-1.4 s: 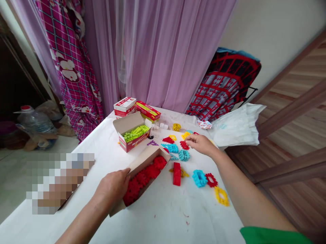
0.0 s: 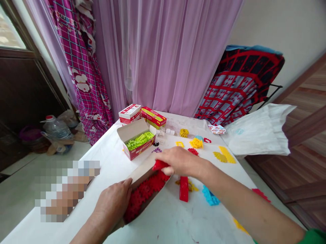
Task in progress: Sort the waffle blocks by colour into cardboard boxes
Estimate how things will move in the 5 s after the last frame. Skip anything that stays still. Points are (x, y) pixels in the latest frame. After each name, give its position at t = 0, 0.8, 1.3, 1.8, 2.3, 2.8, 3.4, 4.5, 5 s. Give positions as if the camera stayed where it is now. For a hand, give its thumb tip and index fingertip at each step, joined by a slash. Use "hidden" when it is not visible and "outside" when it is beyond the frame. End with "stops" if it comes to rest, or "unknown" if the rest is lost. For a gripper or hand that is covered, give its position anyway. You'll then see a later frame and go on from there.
blue cardboard box: (144, 190) (146, 187) (145, 188) (143, 190) (140, 190) (139, 189) (145, 187) (149, 181) (147, 185)
red square waffle block: (193, 152) (192, 152) (191, 152) (193, 148) (151, 184) (146, 184) hidden hidden hidden
left hand: (128, 186)/(131, 181) (129, 188)/(131, 183) (125, 189)/(127, 179) (127, 186)/(128, 179) (125, 187)/(129, 181) (125, 188)/(129, 182) (133, 189)/(136, 182) (145, 197)/(151, 201) (136, 185)/(144, 181)
right hand: (164, 167)/(159, 162) (174, 158)/(165, 159) (193, 152)/(196, 149) (193, 152)/(192, 147) (155, 197)/(147, 181) (148, 201)/(143, 182) (195, 173)/(191, 175) (197, 207)/(193, 210) (234, 193)/(232, 185)

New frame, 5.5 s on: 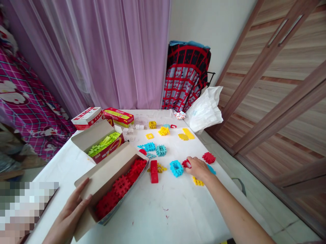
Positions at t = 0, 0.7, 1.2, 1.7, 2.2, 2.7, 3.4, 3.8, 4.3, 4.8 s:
red waffle block with hole: (186, 164) (110, 189) hidden hidden hidden hidden hidden hidden hidden hidden
red square waffle block: (209, 158) (209, 158) (209, 158) (209, 158) (207, 155) (207, 153) (127, 171) (128, 178) (121, 183) (116, 190)
left hand: (87, 192)/(88, 180) (94, 193)/(95, 180) (94, 195)/(97, 180) (93, 196)/(92, 181) (96, 192)/(93, 181) (98, 194)/(95, 182) (97, 196)/(96, 181) stops
right hand: (185, 168)/(187, 163) (111, 199)/(115, 181) (108, 216)/(112, 193) (195, 148)/(194, 148) (206, 160)/(205, 151) (205, 156)/(204, 152) (128, 178)/(126, 168) (129, 185)/(129, 171) (120, 196)/(122, 179) (110, 202)/(115, 188)

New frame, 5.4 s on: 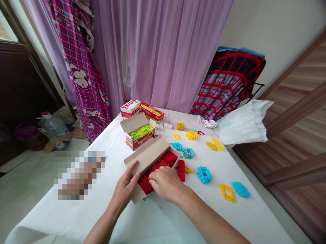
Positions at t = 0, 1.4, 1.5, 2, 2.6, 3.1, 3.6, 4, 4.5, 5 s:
long red block: (181, 170) (166, 165) (166, 164) (167, 161) (167, 161) (167, 161) hidden hidden hidden (167, 164)
left hand: (139, 171)/(136, 161) (142, 174)/(136, 163) (142, 175)/(136, 163) (143, 176)/(131, 160) (124, 183)/(122, 170) (137, 180)/(130, 168) (143, 180)/(135, 168) (144, 180)/(137, 167) stops
right hand: (151, 180)/(151, 185) (167, 156)/(169, 157) (168, 156)/(171, 157) (178, 151)/(178, 155) (182, 152)/(179, 148) (171, 149)/(169, 148) (166, 164)/(162, 168) (165, 167)/(161, 168) (162, 177)/(158, 170) (173, 155)/(166, 157)

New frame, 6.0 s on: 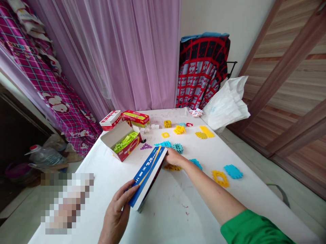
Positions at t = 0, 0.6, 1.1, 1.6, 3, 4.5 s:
blue cardboard box: (149, 176) (149, 176) (146, 177) (147, 176) (140, 178) (139, 171)
left hand: (129, 199)/(138, 187) (141, 198)/(137, 182) (133, 196)/(137, 180) (133, 196)/(138, 180) (118, 178)/(120, 165) (117, 145)/(117, 144)

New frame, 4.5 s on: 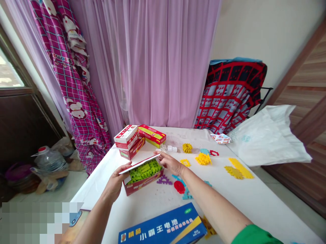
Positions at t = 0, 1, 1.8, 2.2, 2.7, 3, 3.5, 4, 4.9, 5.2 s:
blue cardboard box: (162, 229) (162, 229) (162, 229) (162, 229) (162, 229) (162, 229) (162, 229) outside hidden hidden
red cardboard box of green blocks: (143, 174) (142, 178) (140, 180) (141, 179) (123, 172) (122, 169) stops
red and yellow cardboard box: (152, 135) (152, 135) (152, 135) (152, 135) (152, 136) (152, 135) (158, 133) (195, 149) outside outside
left hand: (132, 171)/(130, 167) (127, 181)/(131, 171) (127, 181)/(134, 172) (127, 188)/(135, 175) (113, 179)/(117, 167) (114, 181)/(113, 169) (114, 182)/(112, 169) outside/(162, 212) (149, 243)/(150, 214) (155, 243)/(161, 219)
right hand: (159, 162)/(153, 153) (155, 163)/(151, 162) (152, 173)/(147, 165) (154, 183)/(147, 169) (160, 149)/(160, 137) (157, 142)/(161, 131) (166, 139)/(169, 129) (215, 162)/(218, 144) outside outside

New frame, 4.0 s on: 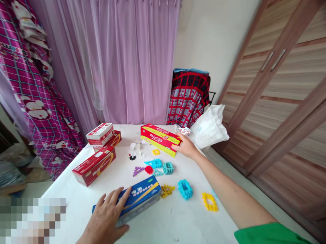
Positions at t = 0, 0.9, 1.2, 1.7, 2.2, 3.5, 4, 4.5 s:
blue cardboard box: (133, 199) (91, 230) stops
red and yellow cardboard box: (161, 140) (149, 214) (150, 213) (145, 211) (149, 217) (123, 205) (134, 205) (132, 209)
left hand: (123, 221)/(131, 188) (118, 207)/(121, 190) (123, 206)/(129, 192) (123, 215)/(132, 184) (130, 192)/(129, 185) (78, 214)/(73, 212) unknown
right hand: (172, 146)/(175, 133) (173, 232)/(165, 199) (170, 215)/(164, 200) (172, 224)/(164, 207) (171, 198)/(158, 196) (154, 200)/(156, 178) (148, 196)/(151, 173) (153, 196)/(153, 177)

